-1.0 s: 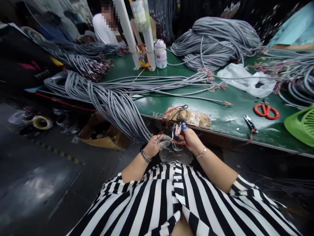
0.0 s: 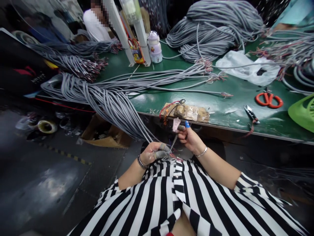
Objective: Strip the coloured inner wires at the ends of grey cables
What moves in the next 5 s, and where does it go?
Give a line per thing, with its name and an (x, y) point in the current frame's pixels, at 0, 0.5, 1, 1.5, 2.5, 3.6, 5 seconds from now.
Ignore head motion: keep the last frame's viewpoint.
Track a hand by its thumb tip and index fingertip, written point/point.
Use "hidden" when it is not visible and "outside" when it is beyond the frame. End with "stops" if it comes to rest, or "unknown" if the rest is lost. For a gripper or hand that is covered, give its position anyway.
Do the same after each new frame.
grey cable with coloured inner wires: (170, 153) (166, 144) (171, 138) (171, 142) (166, 147) (171, 153) (168, 132)
left hand: (167, 152)/(168, 152) (165, 146)/(166, 146) (173, 140)/(171, 140) (171, 144)/(170, 145) (165, 148)/(165, 153) (166, 159)/(170, 151) (169, 133)/(169, 130)
right hand: (185, 119)/(180, 129) (177, 118)/(175, 128) (178, 117)/(174, 125) (183, 116)/(179, 127) (173, 147)/(171, 148) (189, 132)/(191, 141) (178, 120)/(179, 128)

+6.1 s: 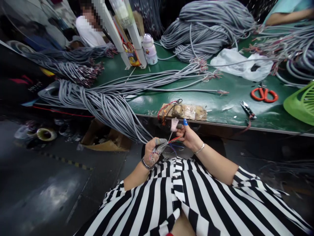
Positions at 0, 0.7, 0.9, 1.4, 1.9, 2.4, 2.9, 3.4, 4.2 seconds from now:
grey cable with coloured inner wires: (166, 144) (165, 141) (167, 139) (168, 141) (168, 141) (166, 148) (163, 142) (162, 141) (161, 140)
left hand: (165, 146)/(166, 143) (164, 143)/(164, 140) (166, 141)/(166, 137) (167, 145)/(166, 138) (168, 146)/(167, 139) (165, 152)/(165, 145) (170, 142)/(172, 142) unknown
right hand: (183, 118)/(178, 127) (176, 117)/(172, 125) (175, 118)/(174, 127) (176, 119)/(172, 124) (176, 119)/(172, 124) (181, 119)/(177, 127) (180, 142)/(179, 139) (161, 146)/(167, 142) (162, 139)/(164, 138)

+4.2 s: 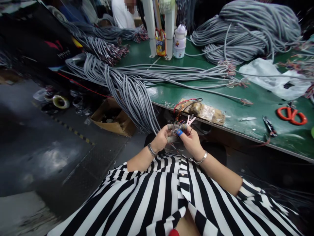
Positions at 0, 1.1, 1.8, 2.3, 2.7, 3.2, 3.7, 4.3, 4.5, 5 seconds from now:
grey cable with coloured inner wires: (174, 131) (174, 133) (172, 133) (177, 132) (173, 133) (167, 130) (167, 130) (166, 131) (170, 133) (167, 135)
left hand: (179, 138)/(177, 128) (172, 135)/(170, 132) (167, 128)/(165, 123) (155, 124)/(156, 122) (172, 133)/(172, 136) (165, 131)/(165, 134) (165, 132)/(166, 136) (167, 133)/(165, 133) (170, 136)/(167, 135) (170, 137)/(167, 135)
right hand: (176, 130)/(177, 131) (176, 132)/(178, 133) (176, 133)/(178, 135) (181, 131)/(184, 132) (179, 131)/(182, 132) (174, 134)/(171, 128) (174, 134)/(181, 138) (176, 138)/(178, 139) (174, 135)/(176, 136) (169, 149)/(165, 147)

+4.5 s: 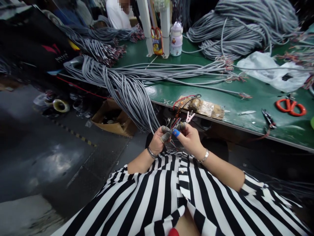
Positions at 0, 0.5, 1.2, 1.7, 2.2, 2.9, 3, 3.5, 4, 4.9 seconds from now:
grey cable with coloured inner wires: (170, 130) (167, 132) (167, 134) (169, 135) (169, 135) (170, 135) (170, 135) (166, 133) (171, 137) (170, 138)
left hand: (170, 133)/(167, 132) (171, 134)/(167, 132) (167, 133)/(165, 130) (169, 136)/(167, 131) (169, 135)/(167, 132) (169, 135)/(168, 132) (170, 136)/(168, 132) (165, 133)/(164, 130) (170, 138)/(169, 136) (170, 140)/(168, 136)
right hand: (174, 132)/(176, 133) (169, 145)/(166, 143) (172, 147)/(173, 148) (177, 135)/(182, 143) (176, 134)/(182, 142) (175, 135)/(179, 143) (174, 137)/(178, 144) (179, 137)/(180, 146) (172, 138)/(177, 135) (171, 138)/(176, 135)

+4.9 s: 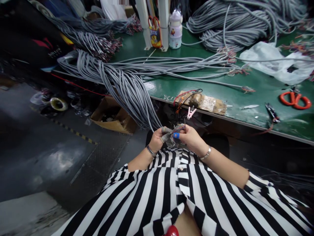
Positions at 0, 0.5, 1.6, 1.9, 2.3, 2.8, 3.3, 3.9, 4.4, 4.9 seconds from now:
grey cable with coloured inner wires: (171, 134) (171, 134) (167, 130) (166, 129) (168, 131) (173, 134) (183, 130) (184, 117) (185, 120) (187, 121)
left hand: (171, 137)/(169, 133) (170, 136)/(169, 133) (164, 132)/(164, 132) (164, 129)/(164, 131) (167, 134)/(168, 133) (170, 133)/(172, 132) (182, 129)/(182, 128) (184, 117)/(182, 115) (185, 121)/(183, 119) (187, 123)/(185, 121)
right hand: (172, 135)/(177, 131) (173, 135)/(178, 131) (178, 132)/(179, 130) (174, 142)/(172, 139) (175, 133)/(170, 131) (195, 121)/(196, 129) (194, 124)/(192, 130) (199, 106)/(192, 116) (196, 103)/(191, 116) (199, 102)/(190, 115)

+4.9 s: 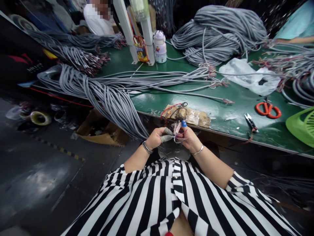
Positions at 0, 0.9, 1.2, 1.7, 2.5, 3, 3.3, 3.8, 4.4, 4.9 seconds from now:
grey cable with coloured inner wires: (174, 137) (169, 144) (170, 141) (171, 145) (166, 148) (166, 147) (165, 144) (158, 146) (162, 149) (166, 157)
left hand: (173, 139)/(172, 136) (167, 144)/(168, 142) (168, 142)/(168, 139) (170, 146)/(170, 143) (164, 149)/(164, 145) (164, 148)/(163, 145) (163, 147)/(163, 144) (156, 147)/(157, 150) (160, 150)/(159, 152) (162, 159)/(164, 159)
right hand: (183, 118)/(177, 129) (180, 120)/(178, 129) (182, 123)/(179, 131) (180, 120)/(174, 127) (183, 141)/(180, 137) (179, 143)/(179, 145) (174, 152)/(175, 155) (166, 149)/(167, 140) (164, 153)/(161, 146) (167, 153)/(172, 157)

